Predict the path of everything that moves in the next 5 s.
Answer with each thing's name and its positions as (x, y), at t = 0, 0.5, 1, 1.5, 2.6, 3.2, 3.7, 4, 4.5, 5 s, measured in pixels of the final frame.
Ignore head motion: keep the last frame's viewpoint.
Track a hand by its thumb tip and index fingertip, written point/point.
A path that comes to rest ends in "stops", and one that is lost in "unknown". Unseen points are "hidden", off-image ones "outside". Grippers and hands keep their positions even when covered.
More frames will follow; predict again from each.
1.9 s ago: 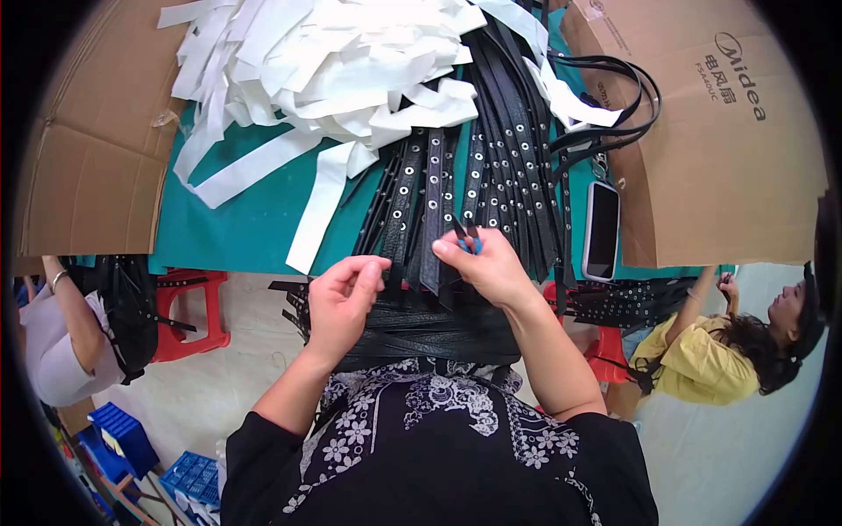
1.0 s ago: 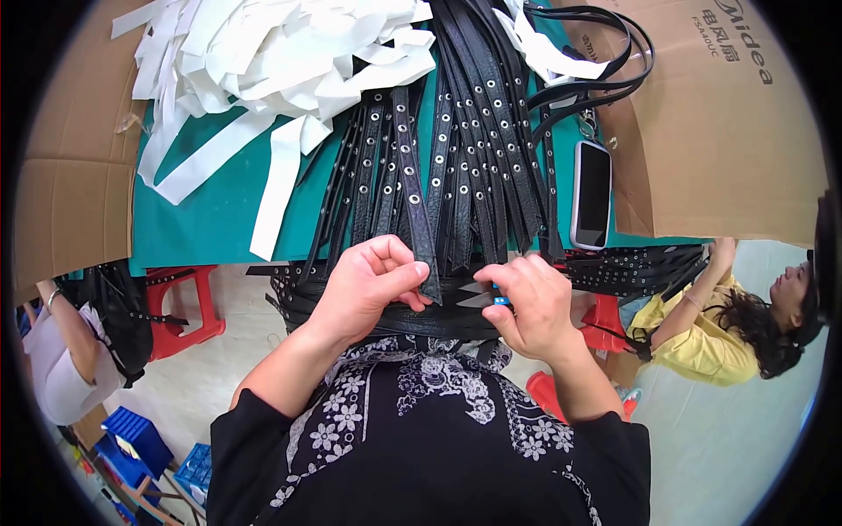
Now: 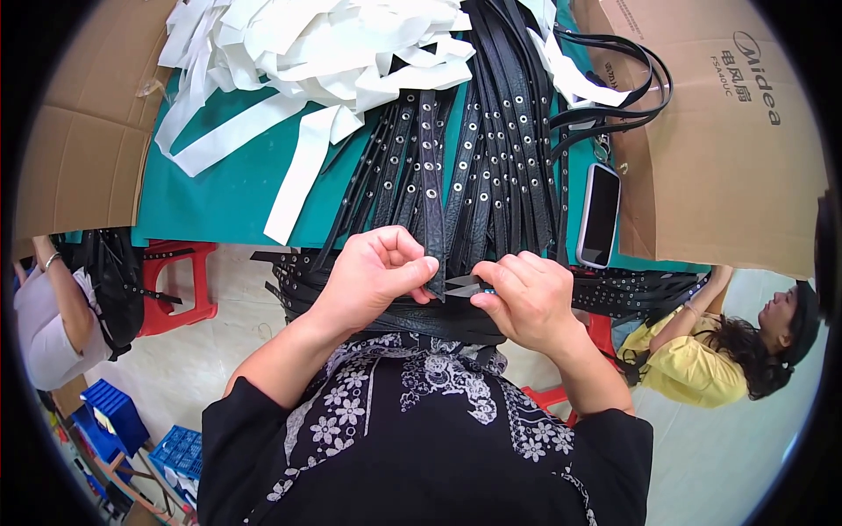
blue-handled thread snips: (472, 285) (469, 283) (465, 286) (467, 284) (479, 256) (469, 257) (489, 199) (467, 197) (482, 257) (455, 264)
black leather strap with eyelets: (429, 147) (429, 149) (430, 150) (430, 149) (434, 149) (431, 152) (438, 147) (452, 148) (452, 153) (459, 156)
left hand: (433, 264)/(421, 264) (436, 263)/(424, 265) (433, 262)/(424, 266) (432, 264)/(422, 265) (431, 268)/(421, 269) (427, 269)/(417, 270) (418, 268)/(428, 273) (417, 284)/(430, 279) (430, 285)/(435, 287) (432, 290)/(435, 297)
right hand: (471, 297)/(486, 274) (471, 295)/(485, 271) (466, 297)/(479, 275) (470, 292)/(483, 274) (479, 263)/(487, 248) (467, 268)/(479, 247) (488, 203)/(466, 203) (429, 203)/(434, 214) (481, 264)/(496, 245) (456, 279)/(471, 248)

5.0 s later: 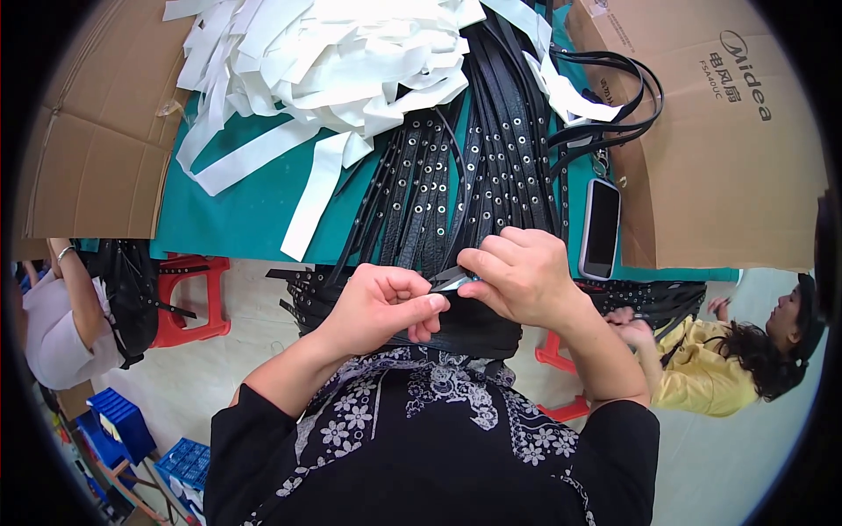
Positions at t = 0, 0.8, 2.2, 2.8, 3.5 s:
blue-handled thread snips: (458, 277) (515, 210) (479, 275) (504, 125) (519, 242)
black leather strap with eyelets: (459, 178) (457, 163) (456, 169) (435, 221) (463, 267)
left hand: (437, 301)/(440, 309) (422, 298)/(430, 304) (447, 184)/(466, 190) (357, 315)/(362, 326) (437, 287)/(450, 292)
right hand: (459, 291)/(473, 262) (503, 215)/(486, 216) (464, 276)/(443, 274) (493, 117)/(475, 112) (497, 237)/(476, 229)

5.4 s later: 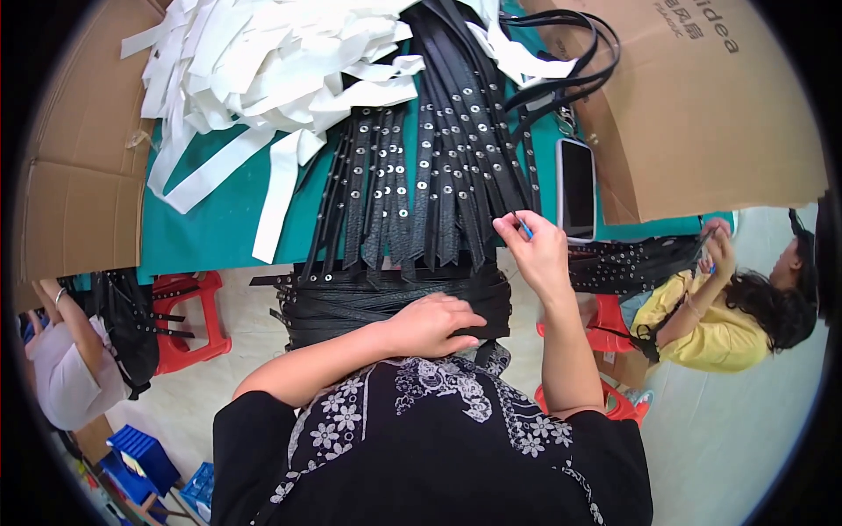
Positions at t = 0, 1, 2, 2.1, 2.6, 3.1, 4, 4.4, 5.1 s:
blue-handled thread snips: (522, 229) (456, 235) (443, 241) (442, 240) (484, 204) (440, 198) (455, 212) (435, 199) (425, 190)
black leather strap with eyelets: hidden (424, 128) (430, 131) (428, 132) (428, 138) (425, 135) (423, 129) (429, 117) (426, 109)
left hand: (472, 344)/(481, 323) (408, 259)/(407, 247) (416, 259)/(418, 246) (415, 259)/(417, 245) (408, 256)/(405, 244) (383, 254)/(385, 241) (403, 259)/(414, 231) (397, 249)/(416, 226) (378, 241)/(400, 219)
right hand: (503, 224)/(514, 226) (458, 243)/(468, 222) (448, 254)/(455, 232) (446, 253)/(455, 232) (453, 214)/(460, 212) (421, 205)/(403, 211) (453, 219)/(464, 198) (438, 212)/(448, 185) (430, 199)/(440, 173)

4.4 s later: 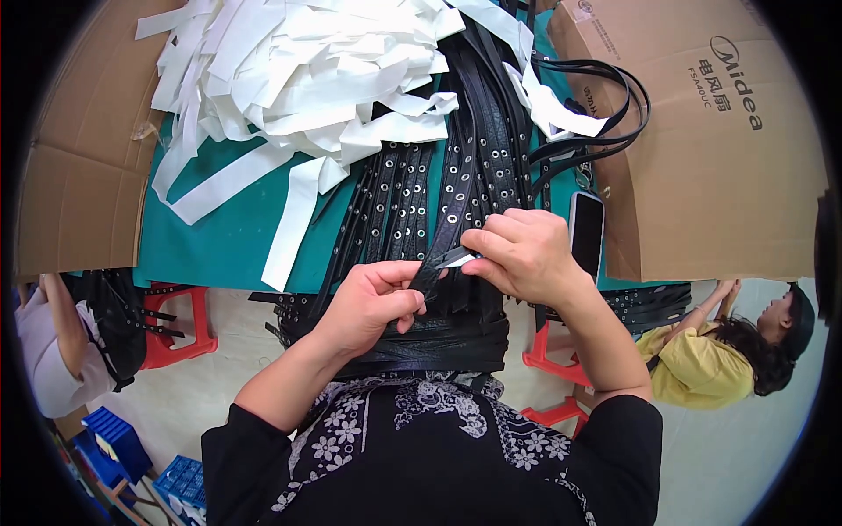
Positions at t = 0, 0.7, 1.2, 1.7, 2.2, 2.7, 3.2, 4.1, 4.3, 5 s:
blue-handled thread snips: (463, 255) (455, 246) (494, 221) (469, 229) (473, 203) (491, 39) (501, 179) (560, 260) (566, 270) (622, 343)
black leather strap with eyelets: (466, 168) (464, 160) (462, 173) (458, 152) (455, 150) (407, 159) (371, 266) (373, 335) (386, 314) (451, 369)
left hand: (420, 299)/(439, 277) (403, 291)/(425, 268) (407, 297)/(431, 281) (414, 290)/(441, 294) (416, 240)/(434, 255) (291, 389)/(295, 399) (339, 299)/(336, 267) (397, 314)/(420, 320) (406, 321)/(417, 300) (416, 387)/(431, 362)
right hand: (465, 268)/(477, 242) (460, 257)/(472, 230) (474, 223)/(456, 226) (447, 232)/(450, 244) (452, 197)/(444, 206) (477, 42)/(464, 43) (473, 177)/(454, 177) (548, 248)/(533, 243) (556, 256)/(541, 249) (619, 333)/(629, 326)

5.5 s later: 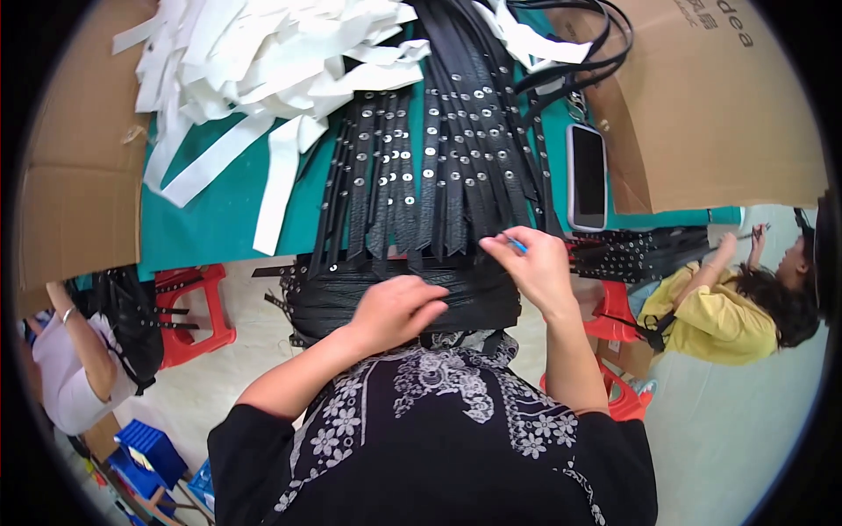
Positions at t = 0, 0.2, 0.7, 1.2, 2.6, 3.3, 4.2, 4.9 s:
blue-handled thread snips: (514, 243) (502, 240) (497, 233) (445, 209) (437, 205) (453, 215) (429, 225) (430, 239)
black leather strap with eyelets: hidden hidden (445, 141) (418, 123) (422, 127) (406, 129) stops
left hand: (440, 309)/(441, 294) (434, 283)/(441, 273) (450, 260)/(451, 247) (388, 253)/(382, 230) (395, 285)/(395, 276) (391, 268)/(394, 236) (391, 264)/(398, 235) (391, 260)/(396, 235)
right hand: (489, 246)/(505, 243) (474, 247)/(500, 237) (464, 244)/(471, 252) (401, 222)/(410, 226) (412, 214)/(398, 221) (453, 221)/(460, 199) (432, 230)/(444, 213) (437, 250)/(447, 227)

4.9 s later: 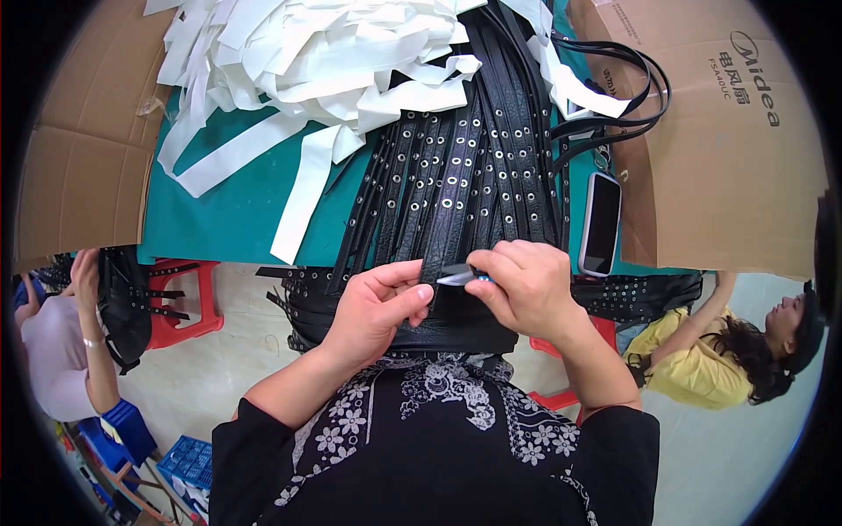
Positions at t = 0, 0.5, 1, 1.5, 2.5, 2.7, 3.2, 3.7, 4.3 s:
blue-handled thread snips: (466, 275) (443, 282) (619, 192) (470, 283) (437, 288) (435, 288) (429, 285) (450, 270) (475, 262)
black leather strap with eyelets: (458, 160) (464, 161) (462, 161) (477, 158) (435, 152) (436, 154) (433, 156) (434, 157) (467, 164)
left hand: (425, 290)/(431, 264) (436, 292)/(438, 269) (422, 276)/(431, 262) (413, 277)/(440, 257) (417, 291)/(441, 263) (418, 290)/(437, 266) (420, 293)/(431, 270) (424, 294)/(433, 272) (420, 283)/(415, 263)
right hand: (471, 287)/(483, 265) (447, 274)/(470, 284) (597, 171)/(583, 188) (462, 294)/(475, 278) (438, 299)/(453, 281) (436, 299)/(450, 280) (436, 297)/(443, 276) (461, 275)/(460, 265) (441, 270)/(443, 272)

